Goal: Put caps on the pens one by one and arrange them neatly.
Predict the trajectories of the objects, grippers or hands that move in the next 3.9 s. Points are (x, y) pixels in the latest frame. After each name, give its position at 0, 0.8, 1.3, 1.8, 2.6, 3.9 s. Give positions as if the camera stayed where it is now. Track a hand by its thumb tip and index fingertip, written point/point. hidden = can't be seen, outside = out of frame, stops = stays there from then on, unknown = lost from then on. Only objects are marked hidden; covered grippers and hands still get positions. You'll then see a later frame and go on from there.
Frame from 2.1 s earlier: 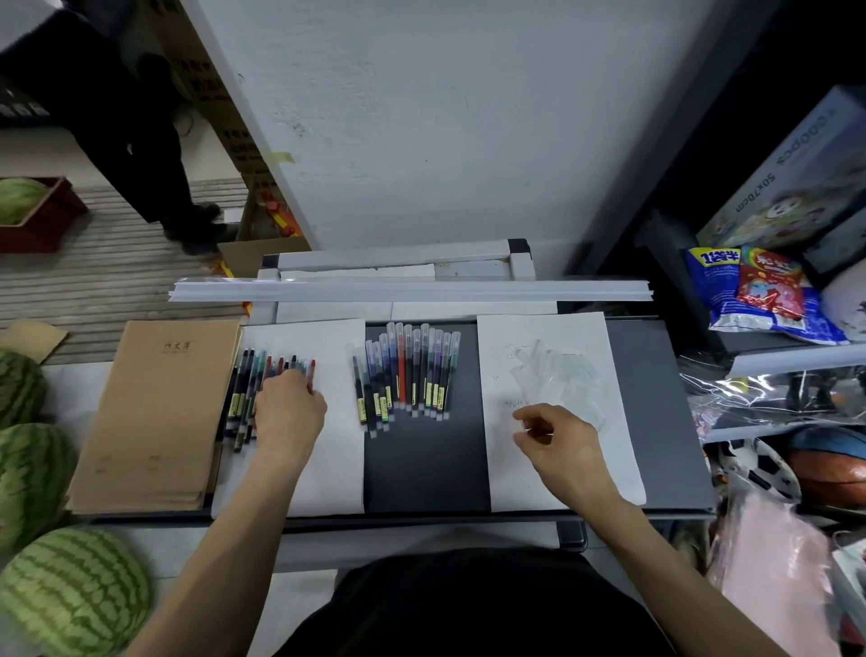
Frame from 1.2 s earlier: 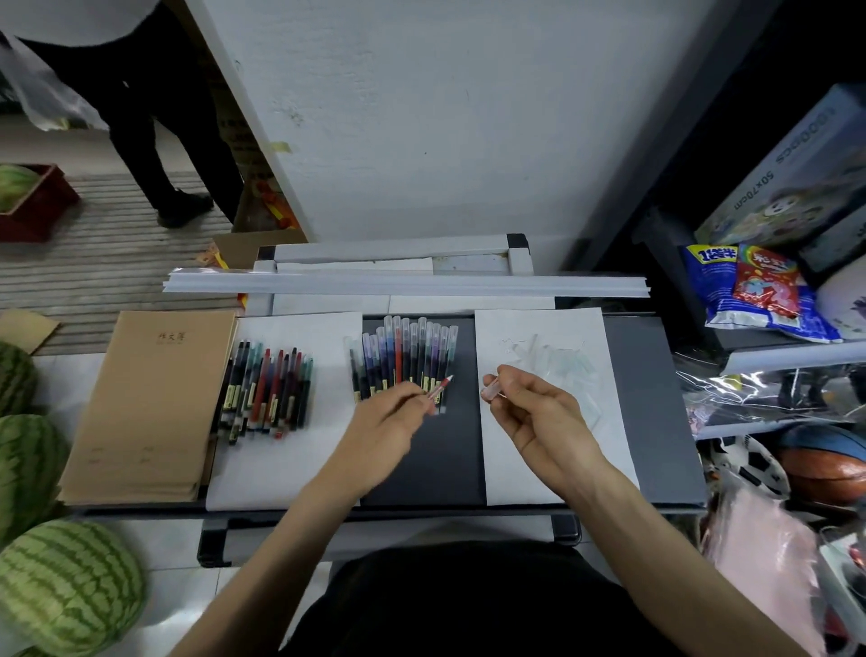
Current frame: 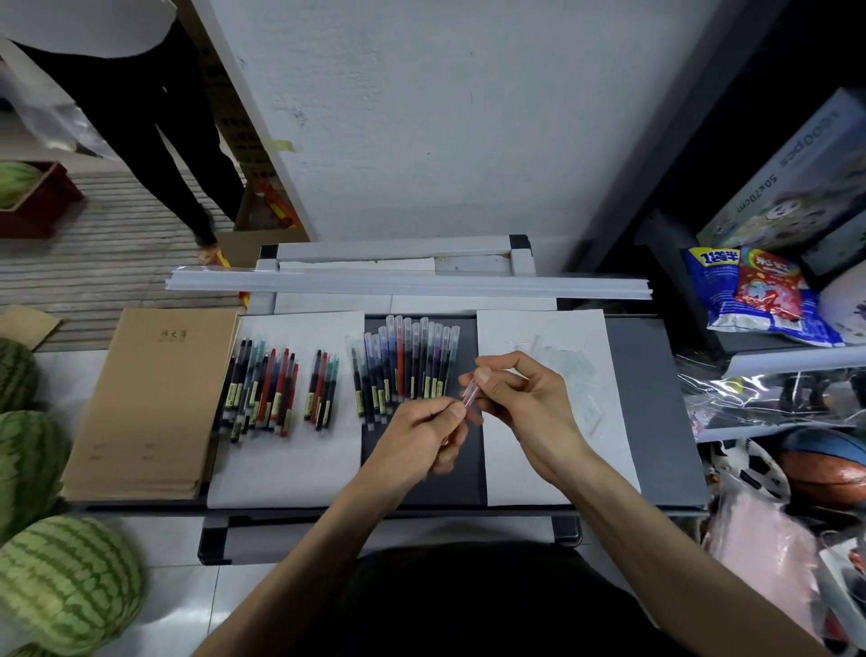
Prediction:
red pen: (455, 415) (414, 372) (414, 370) stops
green pen: (329, 393) (329, 393) (329, 393) (334, 384) (446, 413) (454, 448)
clear pen cap: (472, 390) (416, 336) (415, 333) stops
clear pen cap: hidden hidden (572, 420) (561, 410) (514, 394) (474, 406)
left hand: (457, 407)/(474, 428) (412, 355)/(415, 357) (413, 348)/(404, 351) (334, 387)/(325, 390) (427, 412)/(444, 425) (458, 430)/(474, 439)
right hand: (484, 375)/(479, 371) (579, 447)/(580, 416) (605, 453)/(579, 428) (578, 421)/(567, 411) (522, 394)/(510, 388) (485, 394)/(473, 391)

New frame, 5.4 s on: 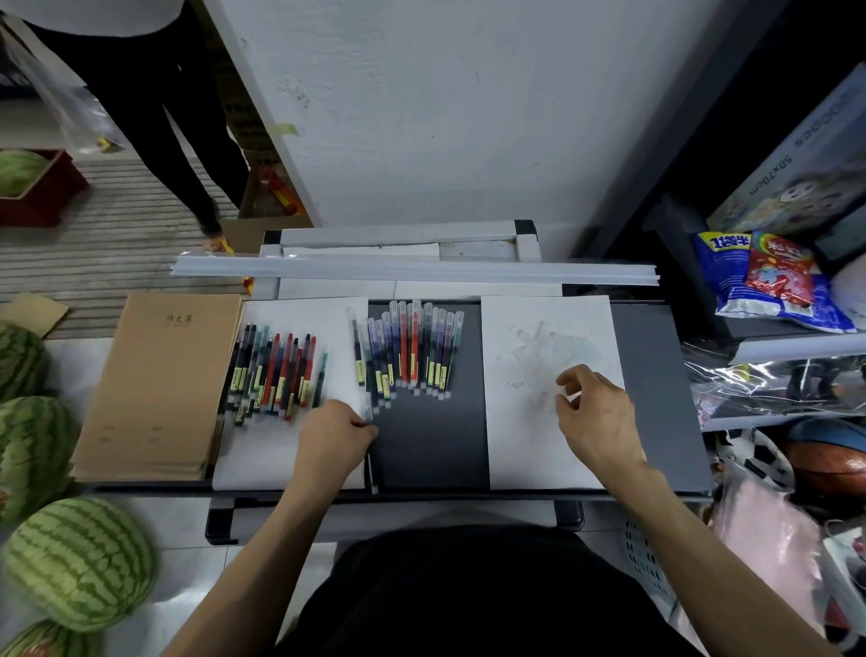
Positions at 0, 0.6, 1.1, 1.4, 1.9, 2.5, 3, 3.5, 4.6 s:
green pen: (369, 442) (373, 414) stops
green pen: (319, 382) (320, 380) (361, 374) (441, 396) (449, 401) (454, 398) (467, 416) (396, 454) (383, 450)
clear pen cap: (571, 396) (510, 389) (498, 381) (495, 369) (492, 368) (481, 374) (475, 396) (398, 426) (380, 408)
left hand: (374, 429)/(352, 447) (320, 386)/(309, 391) (368, 378)/(370, 382) (421, 399)/(438, 415) (442, 398)/(449, 421) (446, 391)/(459, 423) (457, 417)/(471, 437) (400, 445)/(386, 464) (379, 415)/(356, 432)
right hand: (566, 398)/(563, 386) (511, 391)/(510, 379) (508, 374)/(495, 371) (507, 360)/(496, 356) (505, 358)/(492, 353) (489, 371)/(477, 365) (483, 388)/(474, 384) (550, 393)/(551, 381) (565, 396)/(561, 382)

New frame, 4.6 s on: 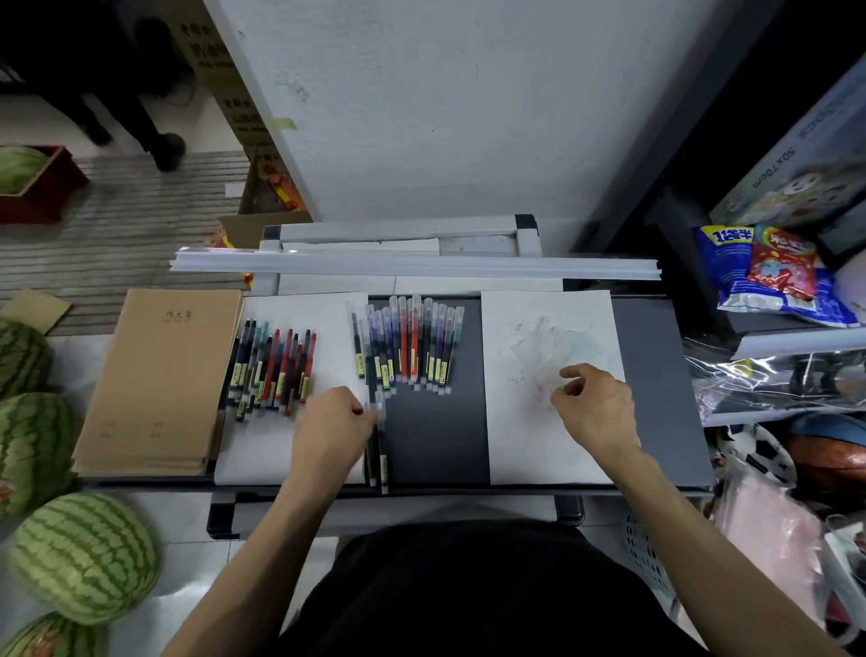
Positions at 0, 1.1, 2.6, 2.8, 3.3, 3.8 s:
green pen: (382, 444) (380, 422) stops
red pen: (307, 367) (373, 372) (438, 441) (414, 445) (392, 446) (388, 445)
clear pen cap: (566, 382) (506, 361) (450, 401) (417, 402) (389, 406) (388, 404)
left hand: (379, 410)/(356, 427) (382, 370)/(386, 374) (443, 422)/(452, 437) (417, 424)/(418, 430) (395, 432)/(380, 450) (391, 427)/(377, 446)
right hand: (565, 391)/(561, 377) (513, 364)/(510, 351) (456, 390)/(448, 379) (470, 398)/(464, 392) (564, 389)/(570, 368) (556, 383)/(560, 380)

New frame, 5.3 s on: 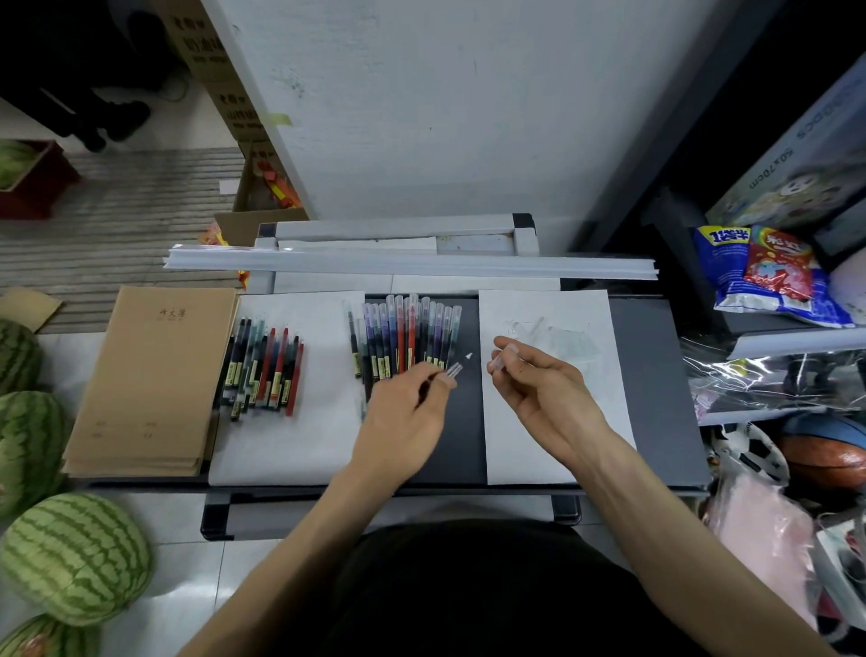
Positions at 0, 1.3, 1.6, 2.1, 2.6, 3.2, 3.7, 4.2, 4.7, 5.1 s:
black pen: (433, 383) (456, 410) (464, 432) (412, 446) (397, 439) (399, 455) stops
red pen: (295, 378) (295, 378) (295, 378) (295, 378) (295, 378) (296, 361) (316, 375) (446, 403) (456, 420) (454, 430)
clear pen cap: (499, 359) (476, 383) (475, 389) (409, 406) (397, 399) stops
clear pen cap: hidden hidden hidden hidden (549, 369) (544, 364) (513, 362) (496, 364) (509, 363) (500, 377)
left hand: (441, 375)/(456, 386) (458, 395)/(477, 416) (464, 403)/(479, 420) (419, 424)/(402, 438) (411, 419)/(385, 428) (297, 370)/(288, 369) (323, 374)/(317, 380) (440, 398)/(453, 399) (446, 404)/(461, 407) (444, 412)/(458, 411)
right hand: (505, 356)/(494, 345) (483, 369)/(469, 369) (477, 372)/(461, 369) (531, 380)/(537, 361) (563, 377)/(549, 369) (559, 367)/(546, 359) (508, 369)/(507, 355) (501, 368)/(498, 352) (508, 372)/(500, 339) (492, 380)/(486, 380)

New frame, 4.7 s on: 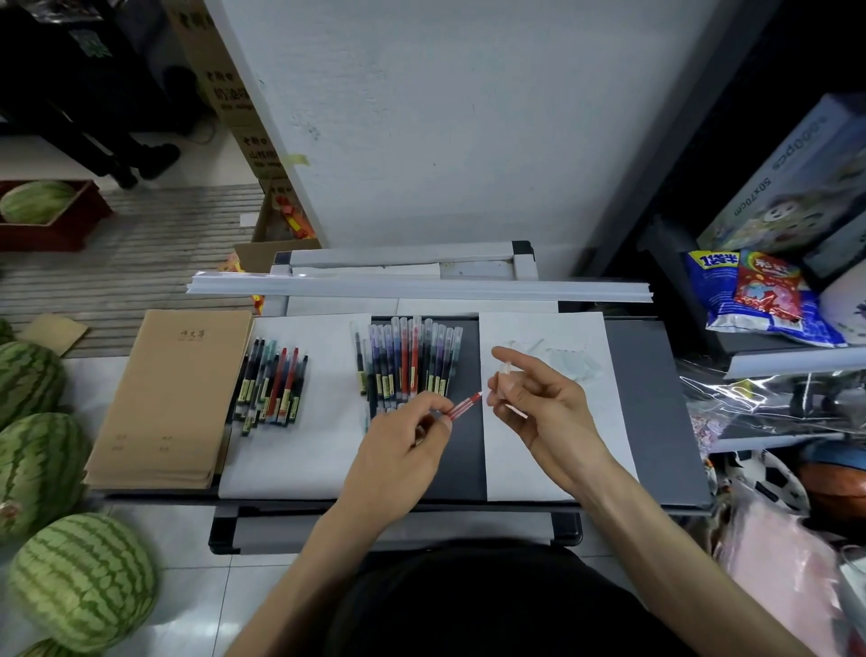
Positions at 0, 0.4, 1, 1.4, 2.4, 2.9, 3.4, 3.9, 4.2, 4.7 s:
red pen: (444, 419) (441, 426) (442, 446) (451, 457) (405, 452) (406, 461) stops
black pen: (298, 389) (298, 389) (298, 389) (298, 389) (298, 389) (298, 389) (300, 383) (330, 394) (412, 424) (436, 429)
clear pen cap: (502, 377) (494, 390) (483, 418) (475, 432) (406, 409) stops
clear pen cap: hidden hidden hidden hidden (553, 393) (538, 384) (530, 412) (512, 407) (495, 407) (497, 400)
left hand: (443, 415)/(456, 418) (441, 423)/(454, 422) (440, 438)/(457, 440) (454, 452)/(458, 464) (414, 428)/(398, 438) (422, 427)/(392, 439) (299, 391)/(293, 392) (337, 392)/(333, 399) (413, 418)/(419, 433) (444, 423)/(449, 442)
right hand: (501, 385)/(494, 355) (486, 393)/(480, 392) (474, 421)/(468, 421) (469, 435)/(462, 439) (586, 415)/(560, 392) (545, 385)/(534, 378) (536, 394)/(531, 406) (509, 414)/(501, 407) (504, 414)/(490, 402) (498, 385)/(484, 389)

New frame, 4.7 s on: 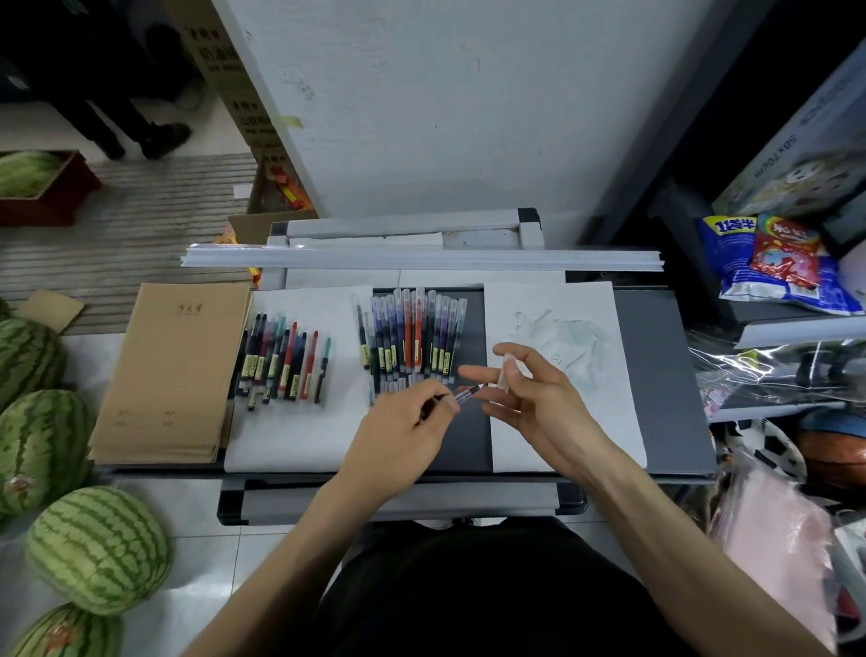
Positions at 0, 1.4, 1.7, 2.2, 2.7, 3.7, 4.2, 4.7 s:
black pen: (444, 402) (447, 417) (425, 419) (421, 426) (422, 427) hidden hidden hidden
green pen: (322, 370) (322, 370) (322, 370) (322, 370) (345, 372) (455, 395) (474, 404) (443, 411)
clear pen cap: (505, 373) (464, 393) (430, 391) (424, 388) (424, 387) hidden hidden hidden
clear pen cap: hidden hidden (559, 373) (563, 372) (535, 377) (485, 360) (486, 367) (462, 387)
left hand: (452, 396)/(457, 415) (454, 408)/(446, 435) (426, 406)/(413, 421) (430, 398)/(408, 411) (348, 371)/(334, 364) (454, 383)/(454, 413) (471, 386)/(479, 414) (450, 401)/(457, 409)
right hand: (506, 357)/(492, 361) (503, 389)/(498, 395) (570, 404)/(578, 375) (586, 394)/(572, 375) (535, 382)/(529, 370) (492, 351)/(482, 348) (488, 362)/(477, 358) (528, 385)/(529, 376)

